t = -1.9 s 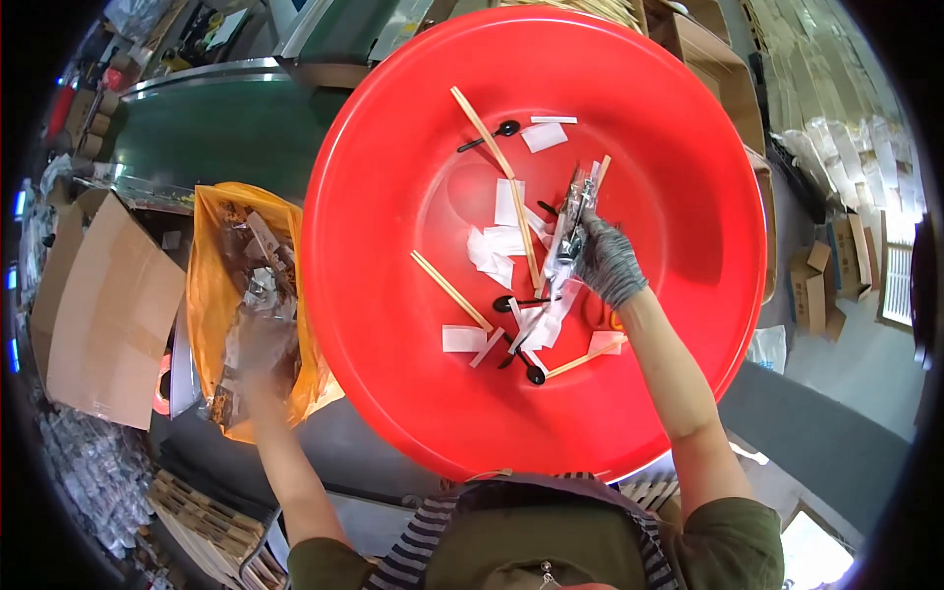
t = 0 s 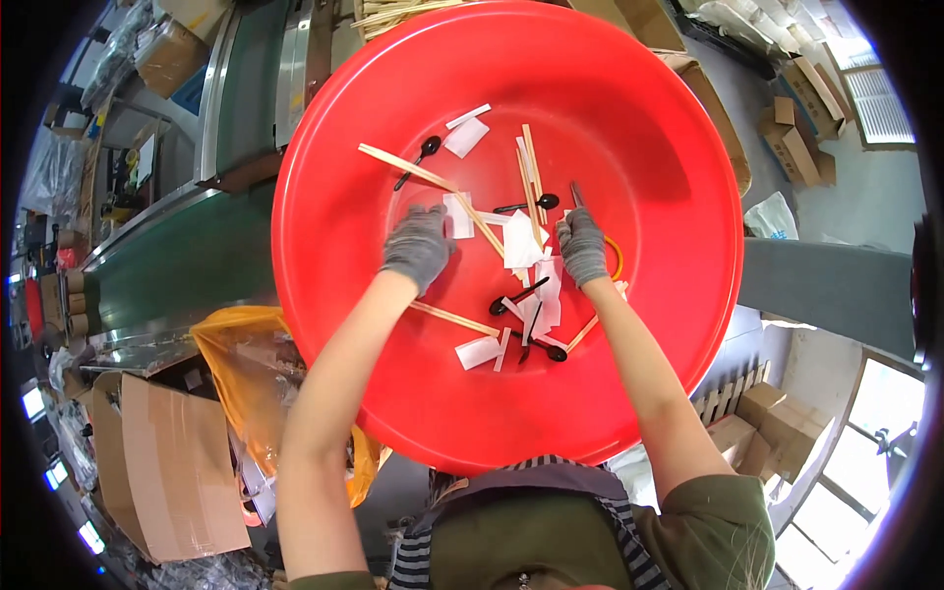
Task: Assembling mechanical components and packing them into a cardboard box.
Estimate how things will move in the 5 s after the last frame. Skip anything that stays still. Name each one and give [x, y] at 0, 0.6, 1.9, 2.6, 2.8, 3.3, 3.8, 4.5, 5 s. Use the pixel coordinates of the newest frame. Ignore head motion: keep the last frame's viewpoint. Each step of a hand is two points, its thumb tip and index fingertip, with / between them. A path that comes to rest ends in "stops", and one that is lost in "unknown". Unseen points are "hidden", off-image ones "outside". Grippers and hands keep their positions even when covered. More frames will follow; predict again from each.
bunch of white paper napkins: [457, 217] [522, 243] [551, 318] [488, 348] [497, 345] [524, 336] [350, 415] [387, 398] hidden
left hand: [453, 242]/[441, 219] [483, 232]/[478, 215] [545, 309]/[537, 305] [474, 329]/[474, 329] [486, 347]/[482, 345] [501, 304]/[511, 301] [330, 385]/[327, 379] [394, 395]/[365, 376] [252, 379]/[208, 356]
right hand: [558, 220]/[563, 216] [515, 148]/[514, 141] [601, 297]/[608, 297] [563, 307]/[564, 305] [521, 344]/[517, 336] [528, 300]/[525, 299] [474, 322]/[469, 287] [412, 392]/[403, 368] [581, 184]/[579, 178]

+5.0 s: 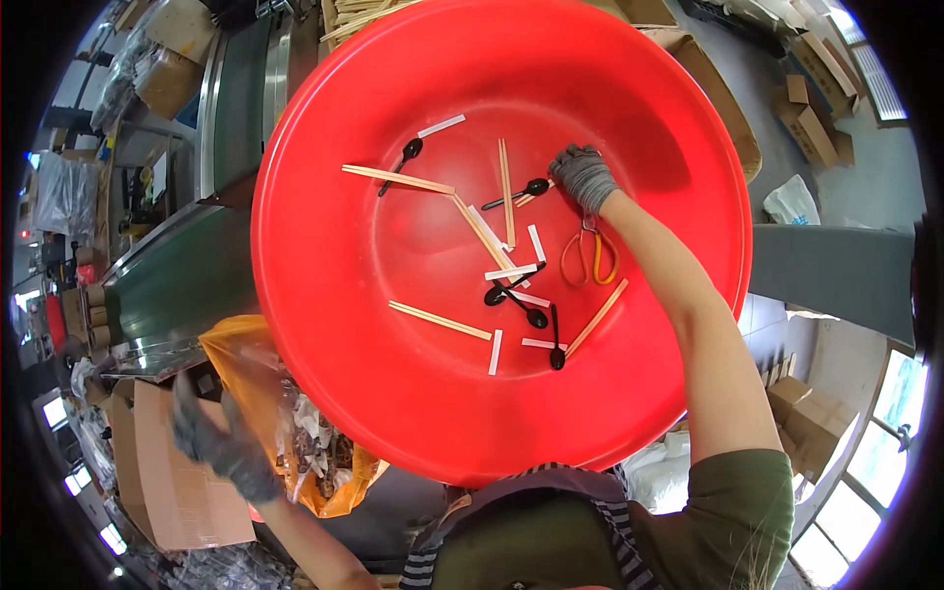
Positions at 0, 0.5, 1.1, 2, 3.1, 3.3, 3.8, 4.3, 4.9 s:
bundle of wooden chopsticks: [484, 233] [551, 181] [491, 165] [577, 310] [546, 404] [543, 402] [521, 432] [484, 398] [505, 378]
left hand: [229, 393]/[187, 374] [388, 208]/[391, 207] [448, 275]/[452, 262] [446, 357]/[449, 333] [526, 395]/[545, 351] [532, 385]/[541, 349] [505, 358]/[521, 336] [491, 369]/[496, 329] [493, 363]/[516, 320]
right hand: [561, 176]/[559, 170] [576, 183]/[565, 170] [503, 195]/[507, 181] [563, 309]/[540, 305] [579, 387]/[533, 344] [572, 390]/[535, 361] [418, 428]/[388, 378] [517, 402]/[511, 363] [542, 382]/[511, 363]

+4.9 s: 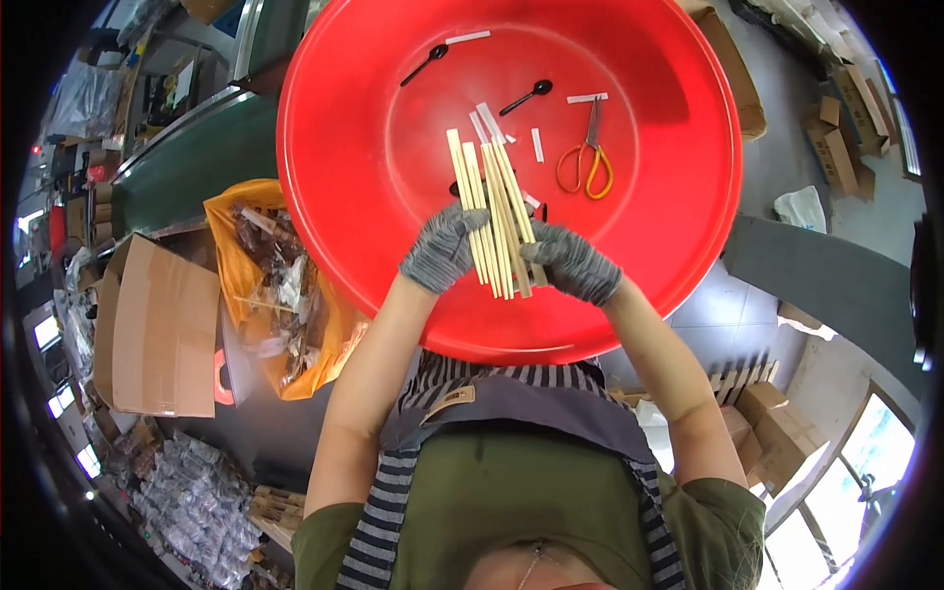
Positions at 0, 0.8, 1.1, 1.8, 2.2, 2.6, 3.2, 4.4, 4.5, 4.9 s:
bundle of wooden chopsticks: [493, 217] [714, 18] [708, 74] stops
bunch of black plastic spoons: [467, 189] [467, 189] [467, 191] [472, 191] [459, 174] [474, 193] [454, 184] [792, 252] [784, 238] [805, 195]
left hand: [485, 211]/[513, 192] [486, 223]/[483, 218] [467, 211]/[452, 212] [491, 200]/[488, 201] [492, 183]/[477, 188] [485, 184]/[475, 204] [471, 188]/[464, 194] [791, 277]/[788, 248] [791, 262]/[786, 233] [803, 212]/[804, 213]
right hand: [527, 246]/[501, 235] [725, 54]/[730, 51] [630, 68]/[631, 57] [449, 57]/[461, 58] [446, 68]/[452, 64] [546, 245]/[533, 236] [568, 167]/[570, 168] [779, 257]/[774, 246] [759, 247]/[757, 238] [798, 191]/[797, 180]

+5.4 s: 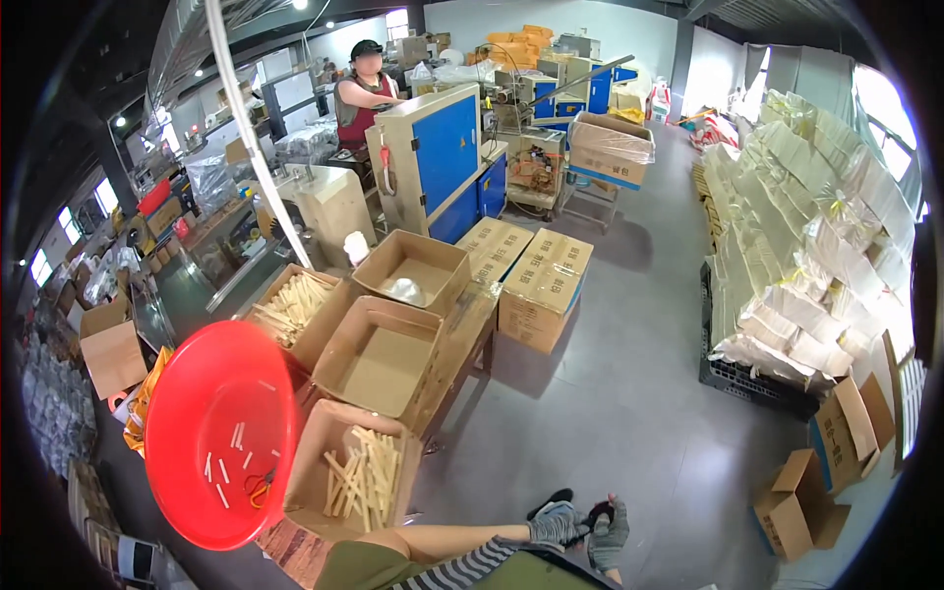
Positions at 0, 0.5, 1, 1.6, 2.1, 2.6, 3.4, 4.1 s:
bunch of black plastic spoons: [599, 515] [601, 347] [651, 216] [543, 194] [481, 192] [534, 205] [544, 210] [476, 220]
blue cabinet door: [493, 189] [493, 189] [493, 189] [493, 189] [495, 182] [526, 180] [532, 168] [527, 175]
left hand: [581, 532]/[585, 527] [615, 384]/[618, 379] [657, 219]/[655, 225] [553, 194]/[549, 198] [483, 191]/[476, 193] [537, 203]/[533, 208] [547, 207]/[546, 210] [477, 215]/[480, 217]
right hand: [606, 512]/[610, 498] [614, 341]/[616, 334] [672, 234]/[673, 230] [639, 191]/[639, 191] [631, 197]/[632, 200] [557, 180]/[557, 183] [550, 171]/[545, 163] [481, 209]/[476, 208]

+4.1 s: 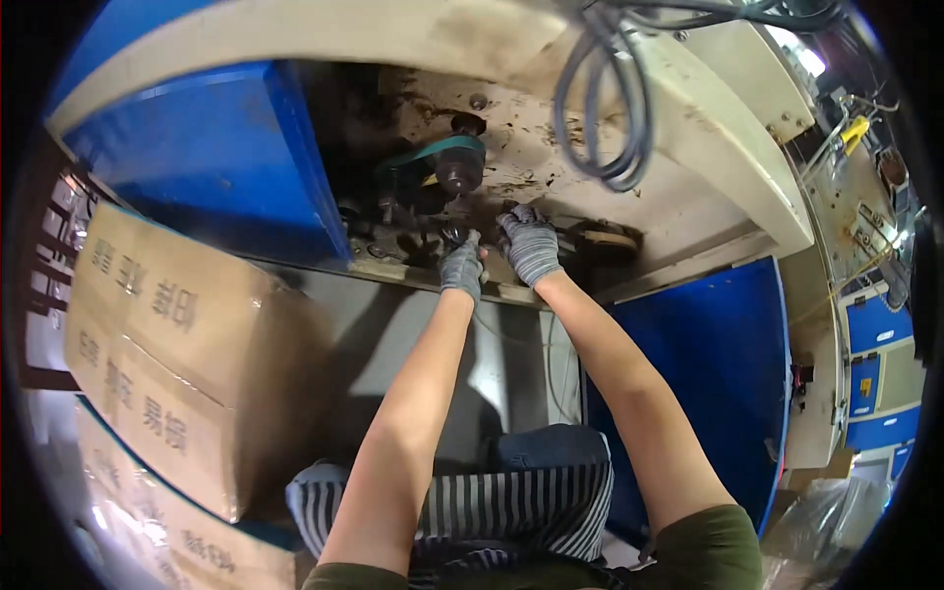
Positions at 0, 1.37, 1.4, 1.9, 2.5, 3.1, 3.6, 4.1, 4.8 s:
bunch of black plastic spoons: [457, 236] [462, 218] [463, 218] [463, 221] [469, 219] [477, 215] [468, 220] [471, 219] [478, 231]
left hand: [478, 231]/[479, 245] [485, 217]/[487, 216] [487, 218]/[488, 218] [488, 225]/[489, 222] [491, 224]/[493, 220] [492, 218]/[496, 225] [488, 220]/[490, 225] [488, 222]/[493, 226] [496, 222]/[499, 227]
right hand: [506, 238]/[503, 221] [502, 226]/[505, 216] [504, 226]/[507, 216] [508, 214]/[510, 213] [508, 225]/[505, 217] [511, 222]/[506, 215] [513, 222]/[509, 213] [505, 219]/[507, 214] [512, 254]/[511, 241]

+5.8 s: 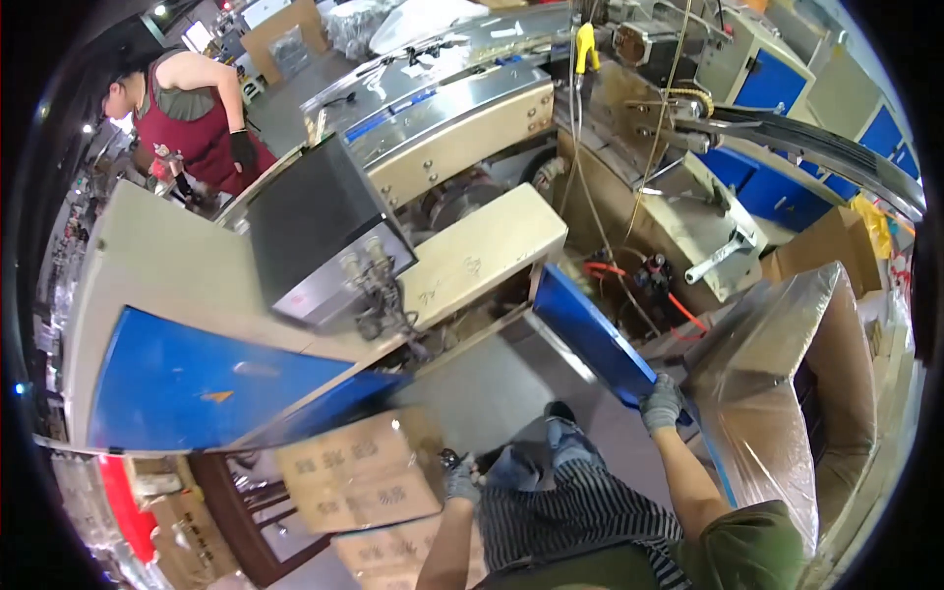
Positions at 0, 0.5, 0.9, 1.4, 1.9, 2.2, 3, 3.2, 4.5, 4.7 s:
bunch of black plastic spoons: [450, 459] [466, 524] [406, 475] [460, 388] [463, 352] [458, 381] [457, 429] [448, 429] [458, 420] [465, 400]
blue cabinet door: [593, 336] [502, 373] [466, 332] stops
yellow air blow gun: [586, 46] [586, 46] [586, 46] [585, 48] [564, 156] [574, 322] [509, 377] [511, 387] [499, 369] [534, 357]
left hand: [471, 453]/[470, 463] [492, 515]/[490, 523] [435, 472]/[435, 478] [484, 392]/[487, 395] [491, 355]/[492, 359] [483, 385]/[484, 384] [474, 442]/[475, 423] [477, 458]/[483, 439] [455, 441]/[454, 427] [451, 422]/[456, 408]
right hand: [634, 400]/[657, 375] [534, 506]/[535, 493] [616, 333]/[623, 322] [573, 57]/[601, 57] [565, 180]/[556, 179] [588, 355]/[578, 344] [547, 401]/[561, 375] [540, 396]/[547, 368] [533, 388]/[540, 365] [562, 381]/[557, 360]

